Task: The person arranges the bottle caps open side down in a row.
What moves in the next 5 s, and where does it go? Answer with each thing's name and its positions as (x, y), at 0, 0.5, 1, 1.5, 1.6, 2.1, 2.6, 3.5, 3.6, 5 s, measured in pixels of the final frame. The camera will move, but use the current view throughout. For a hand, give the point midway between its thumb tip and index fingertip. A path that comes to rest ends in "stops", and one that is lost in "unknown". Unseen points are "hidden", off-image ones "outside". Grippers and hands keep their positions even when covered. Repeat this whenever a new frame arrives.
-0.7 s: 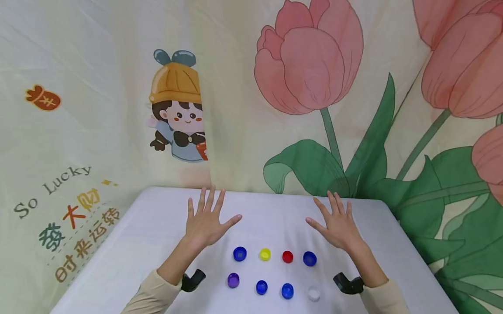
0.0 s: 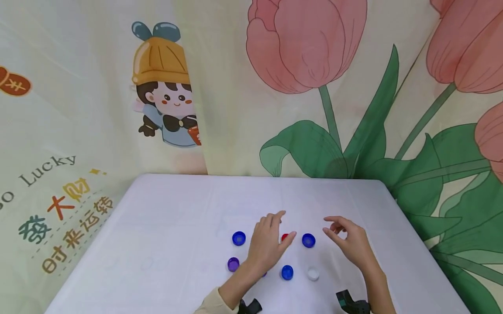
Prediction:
white bottle cap: (313, 274) (313, 274) (312, 272) (309, 249) (308, 244) (310, 241) (311, 242) (310, 244) (310, 244) (314, 272)
left hand: (276, 220) (293, 262) (296, 266) (292, 246) (291, 242) (292, 236) (293, 238) (296, 239) (296, 239) (298, 267)
right hand: (309, 223) (302, 263) (300, 267) (297, 246) (296, 243) (298, 239) (298, 239) (298, 239) (298, 239) (301, 268)

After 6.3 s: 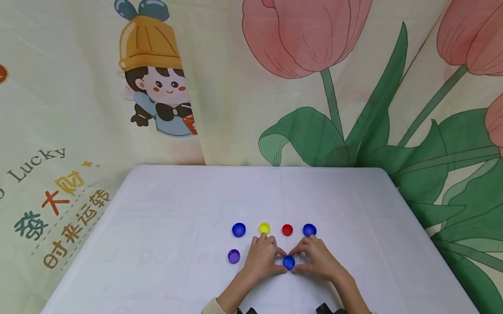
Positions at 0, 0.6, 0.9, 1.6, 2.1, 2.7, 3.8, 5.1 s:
medium blue bottle cap: (288, 262) (289, 236) (289, 235) (288, 235) (291, 236) (291, 240) (291, 261) (291, 261)
small dark blue bottle cap: (263, 261) (263, 261) (263, 261) (263, 261) (263, 261) (263, 261) hidden (268, 248)
left hand: (273, 259) (273, 235) (273, 231) (273, 233) (275, 233) (275, 238) (269, 251) (254, 247)
right hand: (277, 260) (277, 236) (278, 235) (276, 235) (277, 235) (278, 239) (276, 255) (257, 247)

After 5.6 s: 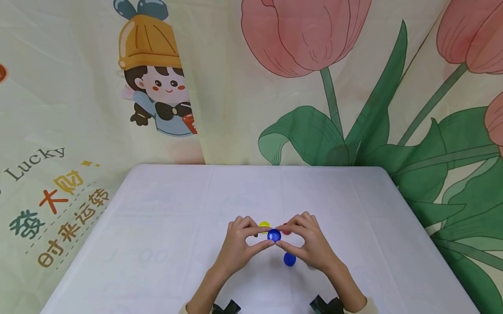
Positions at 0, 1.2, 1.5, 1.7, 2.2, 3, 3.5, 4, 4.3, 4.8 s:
small dark blue bottle cap: (273, 235) (275, 233) (277, 236) (278, 235) (274, 234) (262, 253) (262, 257) stops
left hand: (260, 235) (260, 232) (262, 234) (262, 234) (258, 233) (248, 252) (247, 254) (222, 247) (218, 252) (222, 245)
right hand: (264, 236) (266, 232) (266, 233) (266, 233) (264, 232) (252, 252) (251, 256) (235, 249) (226, 251) (225, 245)

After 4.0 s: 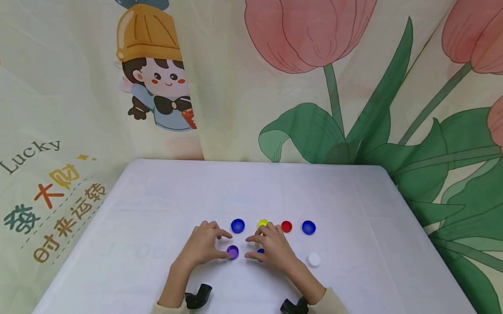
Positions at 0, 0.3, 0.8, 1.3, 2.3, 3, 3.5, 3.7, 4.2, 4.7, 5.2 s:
purple bottle cap: (233, 252) (233, 252) (235, 243) (242, 232) (241, 231) (244, 232) (244, 229) (241, 231) (235, 250) (236, 255) (236, 255)
left hand: (221, 245) (217, 249) (221, 243) (227, 229) (225, 229) (229, 230) (228, 229) (226, 232) (220, 249) (219, 252) (219, 222)
right hand: (234, 246) (225, 249) (224, 242) (232, 232) (232, 232) (236, 229) (235, 228) (231, 231) (225, 248) (225, 251) (230, 223)

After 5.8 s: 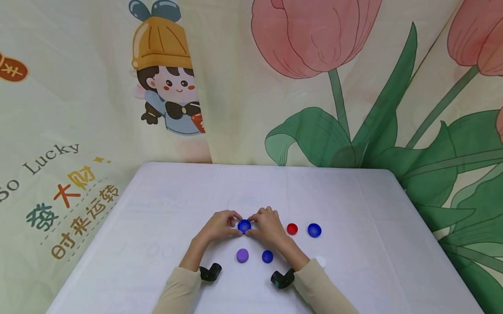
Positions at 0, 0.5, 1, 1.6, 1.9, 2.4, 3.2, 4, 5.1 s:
wide blue bottle cap: (244, 226) (250, 214) (258, 217) (260, 221) (260, 221) (258, 221) (260, 216) (265, 222) (252, 212)
left hand: (230, 224) (236, 214) (242, 216) (242, 219) (243, 220) (242, 221) (243, 217) (246, 221) (238, 213)
right hand: (234, 225) (241, 215) (249, 219) (251, 222) (250, 222) (249, 222) (252, 218) (255, 221) (244, 213)

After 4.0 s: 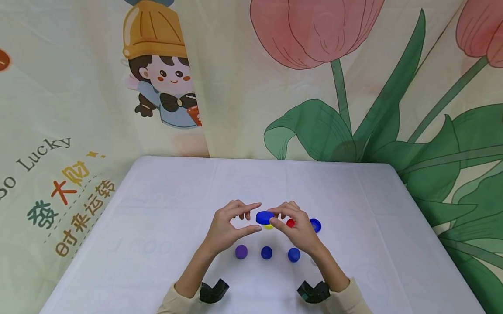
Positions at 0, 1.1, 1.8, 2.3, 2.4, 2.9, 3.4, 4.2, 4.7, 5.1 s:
wide blue bottle cap: (266, 217) (253, 207) (245, 222) stops
yellow bottle cap: (268, 226) (268, 226) (268, 226) (268, 226) (268, 226) (271, 225) (274, 222) (278, 231) (278, 226) (279, 227)
left hand: (246, 216) (238, 208) (231, 221) (238, 215) (244, 214) (253, 220) (258, 217) (260, 221) stops
right hand: (255, 216) (243, 207) (235, 220) (247, 215) (251, 214) (258, 220) (262, 217) (266, 224) stops

